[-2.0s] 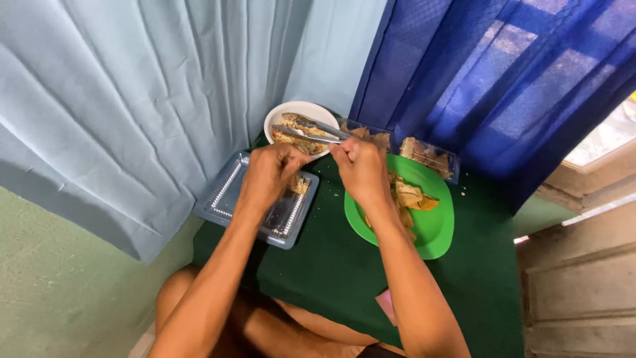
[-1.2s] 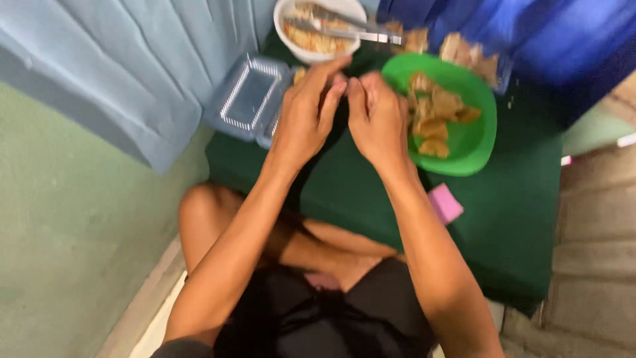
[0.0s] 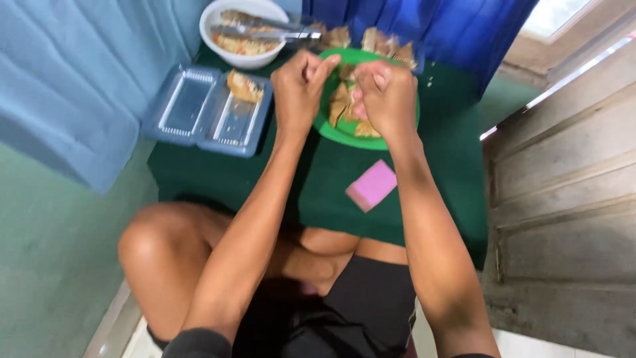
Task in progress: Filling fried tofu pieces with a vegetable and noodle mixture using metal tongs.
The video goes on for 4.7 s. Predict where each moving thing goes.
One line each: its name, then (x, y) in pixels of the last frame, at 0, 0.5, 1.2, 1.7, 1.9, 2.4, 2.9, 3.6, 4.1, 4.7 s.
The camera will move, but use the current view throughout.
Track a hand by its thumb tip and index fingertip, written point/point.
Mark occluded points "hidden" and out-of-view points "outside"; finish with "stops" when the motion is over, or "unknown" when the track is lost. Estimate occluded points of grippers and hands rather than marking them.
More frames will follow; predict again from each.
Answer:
fried tofu piece: (347, 73) (347, 73) (354, 56) (360, 39) (361, 42) (358, 43) (357, 34) (352, 35) (352, 39) (346, 37)
left hand: (335, 60)/(320, 80) (329, 94)/(337, 80) (336, 85)/(342, 73) (343, 75)/(346, 53) (344, 79)/(346, 58) (340, 72)/(346, 60) (360, 82)/(352, 46) (354, 83)/(347, 40) (345, 81)/(345, 47) (337, 75)/(337, 51)
right hand: (360, 74)/(355, 81) (389, 100)/(385, 84) (391, 106)/(379, 100) (386, 74)/(380, 60) (361, 72)/(359, 57) (359, 72)/(358, 62) (366, 65)/(364, 60) (358, 72)/(358, 57) (362, 71)/(361, 54) (380, 63)/(374, 53)

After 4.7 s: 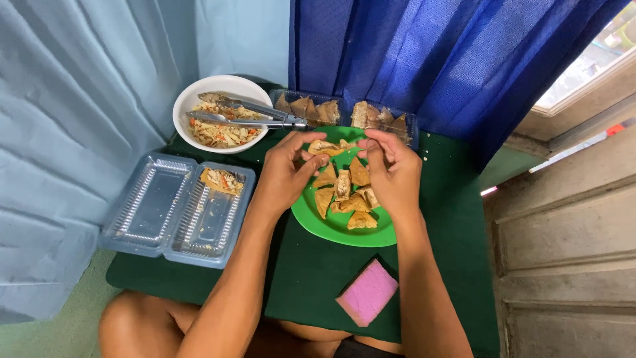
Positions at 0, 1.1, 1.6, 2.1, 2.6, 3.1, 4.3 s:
metal tongs: (247, 113) (247, 113) (247, 113) (247, 113) (247, 113) (247, 113) (220, 89)
fried tofu piece: (329, 148) (352, 154) (344, 155) (339, 157) (231, 110) (185, 93) (168, 88)
left hand: (323, 159)/(323, 134) (339, 164)/(350, 138) (338, 164)/(344, 139) (338, 174)/(340, 142) (228, 128)/(218, 95) (187, 108)/(172, 89) (170, 101)/(154, 86)
right hand: (370, 145)/(363, 135) (359, 168)/(361, 147) (350, 159)/(354, 149) (345, 160)/(346, 149) (278, 72)/(276, 67) (263, 110)/(275, 95) (224, 76)/(232, 71)

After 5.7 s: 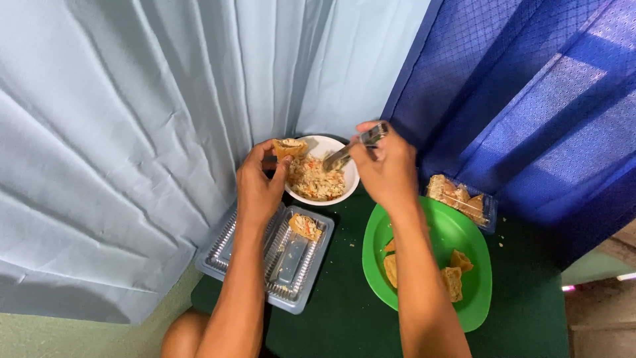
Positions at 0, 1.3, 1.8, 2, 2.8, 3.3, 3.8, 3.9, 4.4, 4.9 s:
metal tongs: (354, 147) (341, 156) (360, 148) (383, 138) (375, 141) (332, 151) (345, 156) (347, 150) (363, 153) (346, 165)
right hand: (352, 145)/(355, 132) (334, 159)/(339, 147) (362, 153)/(363, 139) (381, 137)/(391, 124) (369, 144)/(381, 132) (324, 156)/(334, 143) (342, 158)/(347, 144) (344, 150)/(353, 134) (359, 154)/(369, 146) (352, 156)/(356, 154)

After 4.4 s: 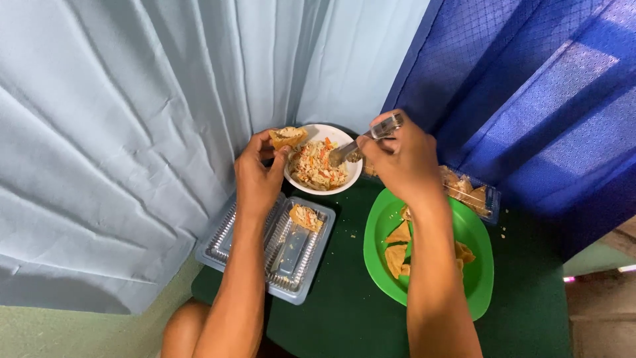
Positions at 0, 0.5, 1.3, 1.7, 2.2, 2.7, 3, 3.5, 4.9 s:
metal tongs: (365, 140) (347, 154) (356, 137) (362, 136) (341, 138) (357, 150) (376, 136) (341, 141) (378, 134)
right hand: (360, 141)/(371, 134) (353, 144)/(357, 142) (354, 140)/(363, 128) (362, 139)/(366, 127) (345, 142)/(346, 129) (361, 156)/(357, 140) (379, 140)/(389, 122) (339, 149)/(343, 131) (379, 132)/(392, 118)

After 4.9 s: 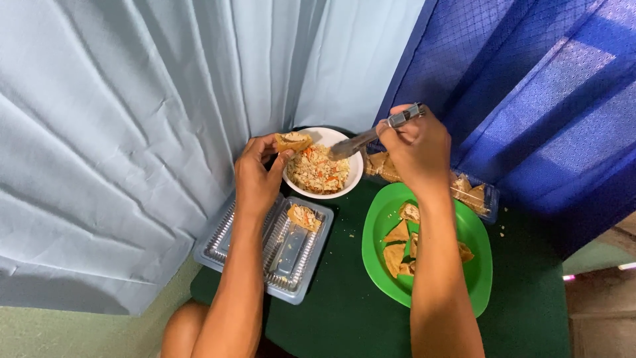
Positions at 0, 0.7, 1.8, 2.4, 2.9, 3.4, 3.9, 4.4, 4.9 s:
metal tongs: (376, 132) (376, 125) (383, 119) (375, 124) (385, 122) (364, 150) (386, 125) (393, 122) (369, 139)
fried tofu piece: (292, 142) (291, 142) (300, 149) (296, 152) (293, 141) (294, 140) (310, 154) (300, 143) (297, 142)
left hand: (292, 152)/(280, 140) (289, 151)/(279, 138) (293, 158)/(289, 140) (293, 160)/(289, 143) (293, 155)/(284, 141) (291, 153)/(282, 139) (304, 166)/(301, 143) (296, 156)/(288, 140) (294, 153)/(285, 141)
right hand: (377, 130)/(389, 117) (379, 123)/(393, 108) (399, 115)/(411, 97) (387, 123)/(401, 104) (392, 119)/(410, 100) (368, 140)/(378, 126) (398, 119)/(412, 100) (407, 116)/(422, 100) (370, 133)/(382, 120)

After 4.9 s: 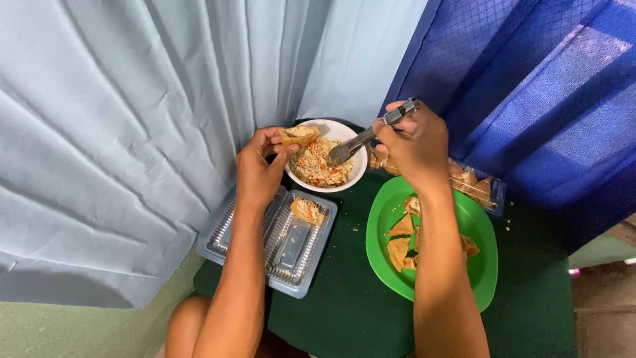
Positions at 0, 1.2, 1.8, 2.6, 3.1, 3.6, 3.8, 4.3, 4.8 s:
metal tongs: (373, 132) (368, 130) (400, 114) (378, 122) (384, 121) (389, 120) (381, 123) (397, 115) (372, 130)
fried tofu piece: (299, 135) (300, 135) (313, 146) (314, 148) (314, 150) (313, 146) (313, 147) (298, 134) (296, 134)
left hand: (296, 147)/(287, 134) (299, 149)/(287, 135) (301, 158)/(300, 135) (307, 156)/(301, 133) (306, 157)/(302, 136) (306, 156)/(302, 134) (309, 158)/(303, 134) (289, 146)/(283, 128) (289, 146)/(281, 129)
right hand: (374, 126)/(387, 113) (374, 127)/(383, 113) (421, 110)/(433, 90) (385, 123)/(400, 97) (391, 126)/(407, 96) (398, 124)/(411, 96) (385, 128)/(400, 98) (407, 112)/(421, 93) (378, 127)/(388, 111)

